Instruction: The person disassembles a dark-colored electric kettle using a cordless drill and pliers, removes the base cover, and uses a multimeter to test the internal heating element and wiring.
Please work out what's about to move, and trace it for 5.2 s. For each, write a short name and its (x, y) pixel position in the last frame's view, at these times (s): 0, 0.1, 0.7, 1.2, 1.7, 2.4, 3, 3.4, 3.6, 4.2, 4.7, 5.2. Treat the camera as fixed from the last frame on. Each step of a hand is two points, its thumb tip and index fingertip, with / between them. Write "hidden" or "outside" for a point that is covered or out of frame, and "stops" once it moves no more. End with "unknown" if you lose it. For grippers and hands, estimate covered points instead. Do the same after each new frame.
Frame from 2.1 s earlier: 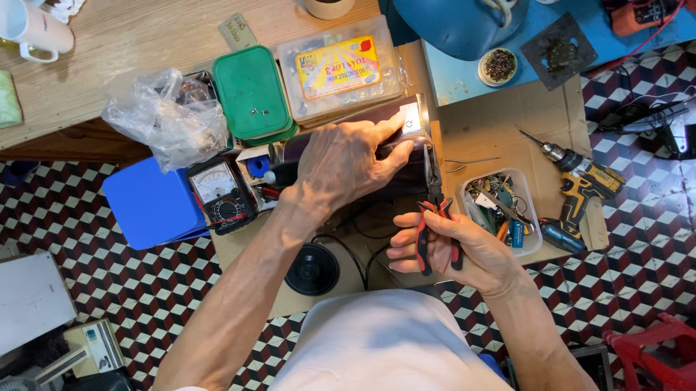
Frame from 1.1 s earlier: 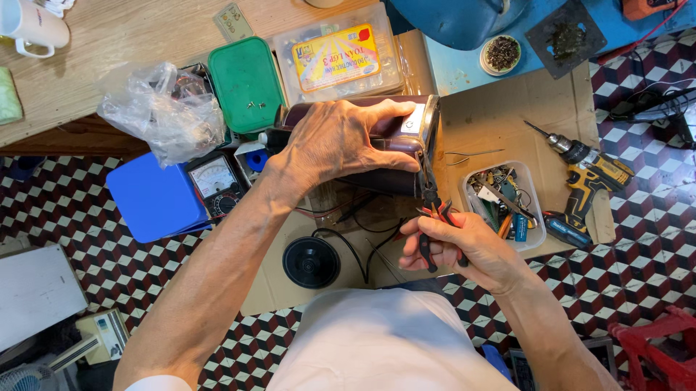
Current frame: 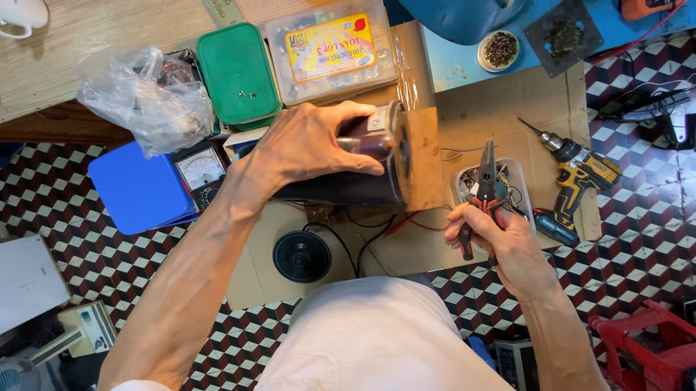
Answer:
dark purple electric kettle: (326, 161) (306, 171) (280, 216) (322, 182) (393, 186) (392, 181) (397, 133) (396, 129) stops
red and black needle-nose pliers: (484, 199) (487, 202) (426, 205) (503, 255) (502, 190) (482, 177) (510, 181) (489, 190) (487, 187) (480, 194) stops
round black kettle base cover: (402, 154) (368, 161) hidden hidden hidden hidden (467, 154) (468, 152) (467, 155) (473, 140) hidden hidden
wooden block: (422, 159) (422, 159) (388, 156) (416, 180) hidden hidden hidden hidden hidden hidden hidden hidden
left hand: (377, 172)/(371, 108) (339, 188)/(325, 123) (318, 229)/(309, 170) (371, 203)/(361, 132) (447, 153)/(441, 127) (428, 167)/(372, 170) (437, 103)/(405, 113) (440, 104)/(404, 115) (449, 107)/(407, 113) (472, 162)/(405, 114) stops
right hand: (471, 211)/(455, 219) (474, 214)/(462, 222) (412, 201)/(406, 205) (490, 263)/(478, 265) (495, 209)/(476, 204) (475, 196)/(471, 208) (516, 197)/(489, 196) (498, 198)/(471, 207) (495, 192)/(469, 205) (484, 205)/(464, 214) (476, 205)/(454, 214) (469, 208)/(467, 224)

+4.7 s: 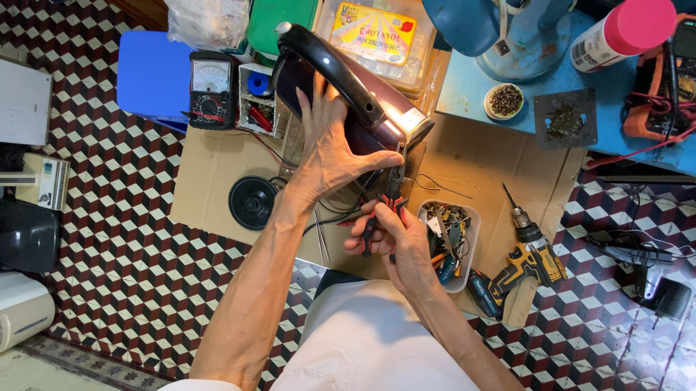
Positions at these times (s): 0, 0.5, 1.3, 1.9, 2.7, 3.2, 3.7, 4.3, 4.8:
red and black needle-nose pliers: (391, 200) (394, 200) (405, 191) (402, 196) (403, 198) (400, 196) (405, 198) (416, 196) (424, 195)
left hand: (399, 164)/(366, 99) (399, 165)/(366, 97) (395, 121)/(372, 104) (409, 168)/(372, 84) (407, 169)/(367, 82) (405, 166)/(367, 90) (387, 123)/(370, 99) (386, 124)/(371, 103) (377, 127)/(369, 107)
right hand: (385, 205)/(366, 207) (376, 204)/(371, 219) (399, 201)/(377, 204) (399, 202)/(375, 209) (396, 200)/(377, 215) (395, 198)/(380, 219) (397, 200)/(387, 223) (408, 206)/(403, 228) (420, 212)/(427, 232)

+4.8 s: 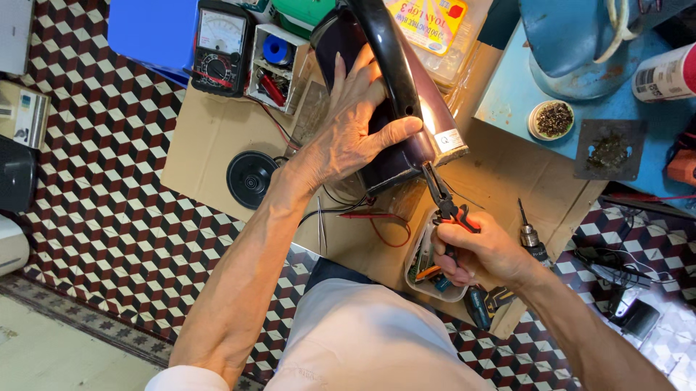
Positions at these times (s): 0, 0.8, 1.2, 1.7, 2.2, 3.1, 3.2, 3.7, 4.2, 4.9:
dark purple electric kettle: (383, 96) (382, 91) (387, 90) (389, 93) (390, 96) (389, 91) (390, 87) (388, 91) (370, 107) (378, 125)
red and black needle-nose pliers: (448, 210) (485, 174) (436, 212) (425, 212) (425, 213) (447, 208) (464, 208) (433, 224) (457, 218) (500, 174)
round black kettle base cover: hidden hidden hidden (435, 167) (438, 166) (434, 168) (434, 168) (432, 168) (431, 153) (468, 152)
left hand: (415, 131)/(407, 102) (422, 135)/(415, 86) (422, 127)/(409, 96) (429, 123)/(411, 88) (427, 121)/(410, 86) (429, 122)/(414, 82) (430, 122)/(415, 82) (429, 116)/(411, 89) (397, 98)/(376, 73) (422, 139)/(402, 98)
right hand: (442, 228)/(445, 249) (487, 192)/(516, 209) (433, 222)/(406, 228) (420, 214)/(383, 211) (420, 212)/(384, 220) (438, 218)/(430, 235) (452, 216)/(444, 236) (427, 228)/(398, 233) (446, 222)/(423, 220) (443, 170)/(454, 166)

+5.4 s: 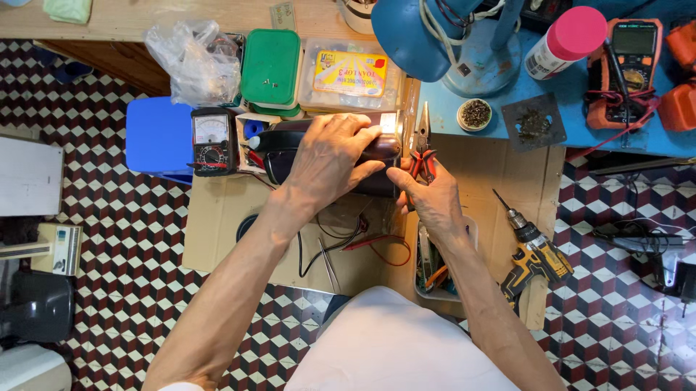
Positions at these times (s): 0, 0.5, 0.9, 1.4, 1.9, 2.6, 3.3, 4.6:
dark purple electric kettle: (328, 152) (336, 148) (336, 147) (337, 155) (332, 156) (337, 157) (337, 154) (295, 213)
red and black needle-nose pliers: (421, 152) (422, 151) (443, 155) (468, 199) (478, 202) stops
round black kettle base cover: (399, 152) (404, 151) (405, 149) (394, 175) (389, 166) (412, 170) (404, 175) (382, 193)
left hand: (382, 166)/(378, 125) (385, 158)/(382, 133) (381, 157)/(381, 131) (371, 130)/(361, 134) (367, 118)/(347, 133) (385, 114)/(362, 130) (382, 110)/(360, 127) (264, 171)/(274, 182)
right hand: (391, 170)/(402, 165) (395, 168)/(404, 165) (442, 163)/(430, 173) (455, 191)/(468, 188) (399, 162)/(392, 154) (440, 164)/(430, 157) (417, 186)/(410, 178) (417, 211)/(409, 199)

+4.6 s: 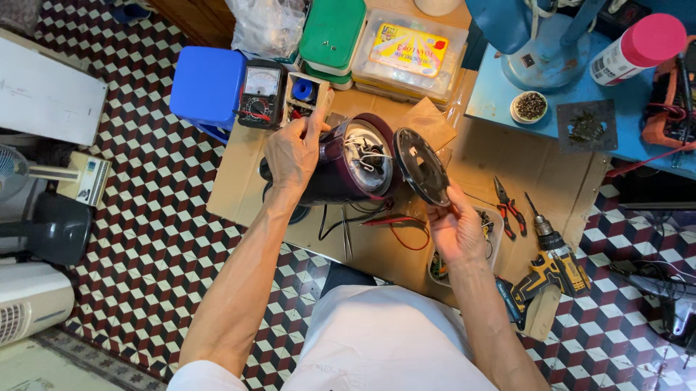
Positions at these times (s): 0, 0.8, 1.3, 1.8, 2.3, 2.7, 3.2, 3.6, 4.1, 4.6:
dark purple electric kettle: (337, 163) (309, 171) (306, 163) stops
round black kettle base cover: (421, 166) (373, 174) (369, 167) (370, 161) (370, 154) (427, 190) (435, 192) (427, 190) (407, 162) (383, 194)
left hand: (320, 110)/(324, 128) (300, 122)/(304, 136) (322, 140)/(322, 131) (336, 140)/(336, 132) (337, 139)/(338, 138) (331, 150)/(333, 124) (355, 161)/(367, 141) (381, 182)/(391, 157) (374, 174)/(376, 153) (367, 185)/(372, 198)
right hand: (453, 190)/(446, 178) (396, 198)/(399, 191) (388, 197)/(391, 191) (393, 186)/(395, 185) (387, 183)/(389, 178) (454, 212)/(447, 218) (461, 228)/(444, 242) (457, 227)/(442, 239) (421, 204)/(438, 201) (427, 205)/(429, 182)

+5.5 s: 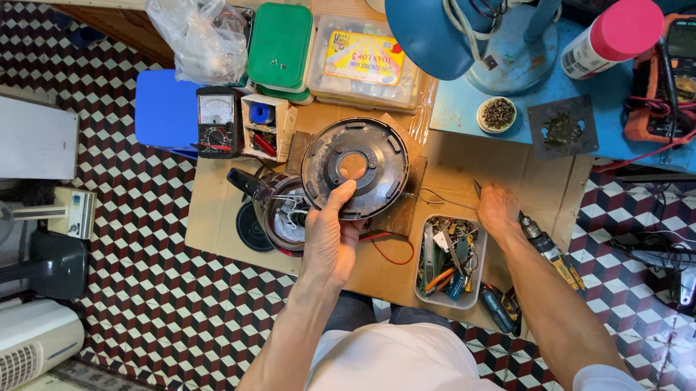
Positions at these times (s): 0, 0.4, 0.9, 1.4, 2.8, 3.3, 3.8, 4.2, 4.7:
red and black needle-nose pliers: (482, 195) (487, 193) (439, 206) (411, 186) (406, 181) (416, 184) (421, 187) (431, 188) (442, 205)
round black kettle base cover: (355, 168) (359, 158) (343, 139) (341, 146) (342, 135) (353, 140) (360, 150) (373, 150) (382, 165)
left hand: (348, 186)/(352, 170) (345, 169)/(349, 157) (335, 155)/(336, 141) (336, 165)/(339, 151) (341, 160)/(343, 146) (352, 164)/(357, 150) (357, 168)/(363, 155) (349, 174)/(352, 159) (368, 188)/(378, 166)
right hand: (481, 197)/(484, 192) (485, 190)/(494, 173) (418, 214)/(407, 195) (398, 202)/(407, 199) (392, 189)/(395, 208) (400, 191)/(403, 206) (408, 195)/(414, 208) (417, 195)/(416, 207) (425, 210)/(422, 230)

